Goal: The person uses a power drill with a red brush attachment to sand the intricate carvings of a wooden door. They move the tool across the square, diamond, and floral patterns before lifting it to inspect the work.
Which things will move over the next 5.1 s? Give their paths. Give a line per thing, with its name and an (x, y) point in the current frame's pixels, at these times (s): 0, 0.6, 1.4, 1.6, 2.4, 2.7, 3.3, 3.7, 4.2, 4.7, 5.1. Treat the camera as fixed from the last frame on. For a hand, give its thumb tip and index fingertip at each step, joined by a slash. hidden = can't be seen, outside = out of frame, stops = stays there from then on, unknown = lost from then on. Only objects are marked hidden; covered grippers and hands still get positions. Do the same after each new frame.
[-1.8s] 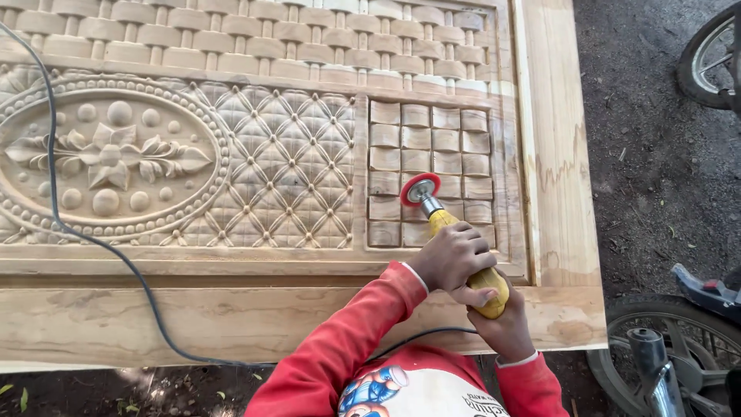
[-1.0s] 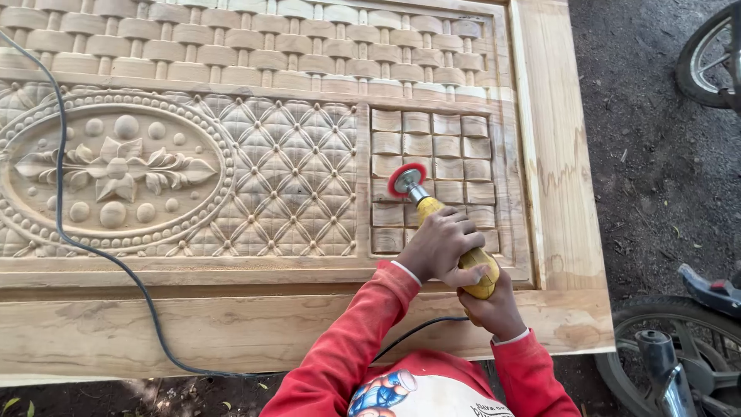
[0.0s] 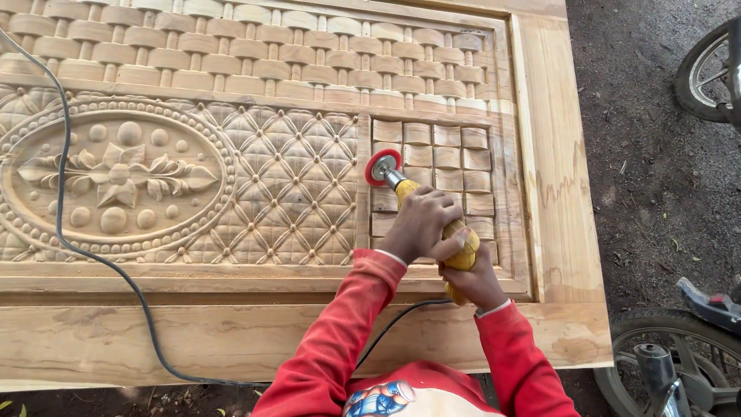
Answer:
yellow corded power drill with red brush wheel: (435, 225) (433, 220) (448, 200) (436, 200) (447, 159) (462, 141) (480, 134) (464, 122) stops
left hand: (464, 232)/(451, 222) (459, 238)/(450, 223) (461, 214)/(462, 201) (451, 218)/(454, 205) (495, 142)/(462, 161) (507, 129)/(473, 132) (522, 124)/(489, 132) (506, 115)/(477, 121) stops
right hand: (441, 266)/(443, 251) (439, 267)/(442, 246) (446, 241)/(453, 217) (439, 244)/(447, 207) (476, 201)/(457, 185) (498, 165)/(481, 163) (512, 160)/(495, 159) (490, 152)/(475, 150) stops

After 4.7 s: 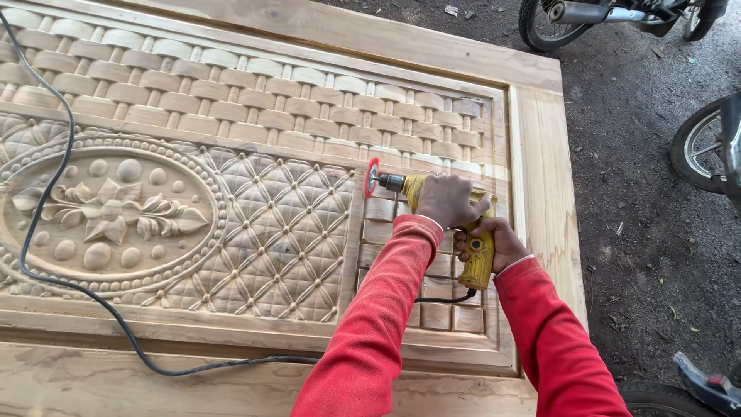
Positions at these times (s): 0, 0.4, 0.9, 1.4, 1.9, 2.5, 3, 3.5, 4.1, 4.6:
yellow corded power drill with red brush wheel: (447, 198) (451, 200) (459, 196) (460, 193) (459, 195) (496, 290) (506, 396) (516, 387) (520, 372) (520, 372)
left hand: (490, 199)/(461, 204) (493, 199)/(464, 204) (500, 189)/(469, 195) (500, 183)/(470, 186) (494, 181)/(469, 183) (548, 310)/(513, 290) outside/(525, 398) outside/(538, 367) (568, 416)/(541, 350) (566, 402)/(525, 355)
right hand: (478, 230)/(458, 225) (481, 232)/(463, 226) (490, 224)/(475, 219) (493, 221)/(480, 215) (491, 219)/(479, 212) (515, 342)/(505, 310) outside outside outside/(540, 396) outside/(540, 391)

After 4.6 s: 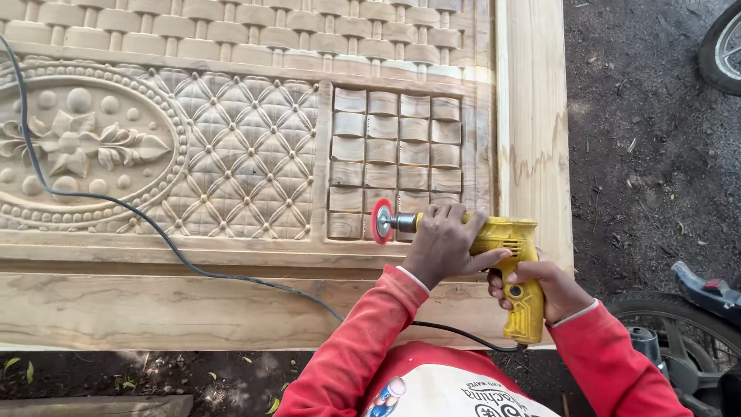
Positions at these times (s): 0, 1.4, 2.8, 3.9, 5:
yellow corded power drill with red brush wheel: (470, 237) (446, 251) (427, 241) (416, 224) (432, 183)
left hand: (508, 257)/(476, 221) (479, 269)/(473, 240) (465, 263)/(437, 221) (449, 231)/(425, 209) (459, 186)/(434, 166)
right hand: (512, 277)/(490, 256) (487, 289)/(466, 267) (469, 277)/(456, 268) (456, 262)/(437, 256) (475, 218)/(456, 209)

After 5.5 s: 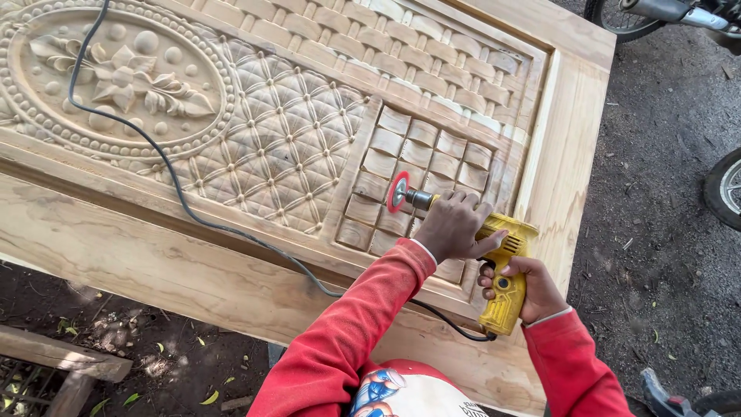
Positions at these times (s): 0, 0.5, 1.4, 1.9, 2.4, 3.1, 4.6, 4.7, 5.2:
yellow corded power drill with red brush wheel: (475, 227) (483, 233) (485, 214) (471, 209) (484, 211) (472, 204) (486, 167) (483, 171) (490, 176)
left hand: (504, 235)/(479, 214) (515, 241)/(486, 222) (519, 218)/(496, 206) (508, 211)/(497, 190) (525, 224)/(508, 199) (521, 218)/(493, 217) (536, 154)/(513, 155) (534, 162)/(511, 166) (542, 169)/(519, 171)
right hand: (506, 271)/(489, 259) (515, 278)/(496, 263) (515, 258)/(497, 245) (501, 243)/(487, 235) (509, 249)/(497, 241) (496, 246)/(483, 238) (505, 201)/(499, 200) (502, 205)/(497, 203) (509, 209)/(503, 208)

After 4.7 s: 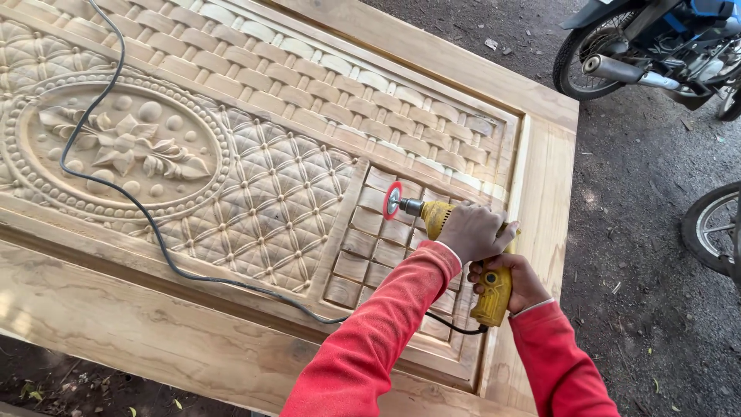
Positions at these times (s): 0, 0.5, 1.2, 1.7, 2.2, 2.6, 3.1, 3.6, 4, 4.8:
yellow corded power drill with red brush wheel: (469, 232) (476, 236) (502, 230) (480, 229) (464, 218) (503, 228) (511, 232) (506, 226) (522, 240) (524, 257)
left hand: (517, 225)/(495, 227) (525, 231)/(504, 232) (552, 226)/(530, 229) (530, 233)/(503, 240) (515, 216)/(489, 222) (554, 233)/(527, 237) (561, 232)/(534, 240) (555, 219)/(532, 226) (575, 242)/(547, 247) (573, 258)/(548, 264)
right hand: (491, 264)/(486, 262) (498, 269)/(492, 267) (520, 266)/(511, 260) (500, 265)/(489, 258) (488, 251)/(477, 245) (522, 264)/(509, 257) (531, 265)/(520, 260) (524, 257)/(515, 254) (543, 275)/(532, 270) (544, 293)/(531, 287)

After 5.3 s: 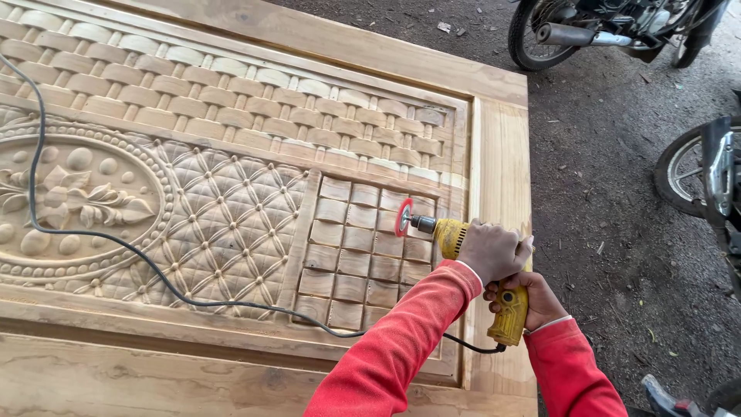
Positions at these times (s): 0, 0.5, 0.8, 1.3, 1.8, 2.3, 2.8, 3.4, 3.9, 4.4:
yellow corded power drill with red brush wheel: (484, 249) (481, 256) (465, 253) (450, 243) (445, 243) (448, 243) (463, 247) (473, 265) (470, 270) (474, 274)
left hand: (526, 242)/(506, 252) (525, 247)/(503, 259) (508, 245)/(488, 254) (490, 227)/(473, 236) (483, 227)/(469, 238) (487, 227)/(470, 240) (503, 234)/(487, 243) (515, 256)/(496, 271) (510, 260)/(492, 274) (516, 262)/(497, 276)
right hand: (509, 283)/(499, 279) (505, 288)/(494, 284) (490, 285)/(481, 282) (475, 271)/(466, 270) (472, 273)/(463, 271) (475, 273)/(466, 272) (489, 278)/(480, 277) (497, 299)/(488, 295) (496, 305)/(488, 303) (503, 308)/(493, 305)

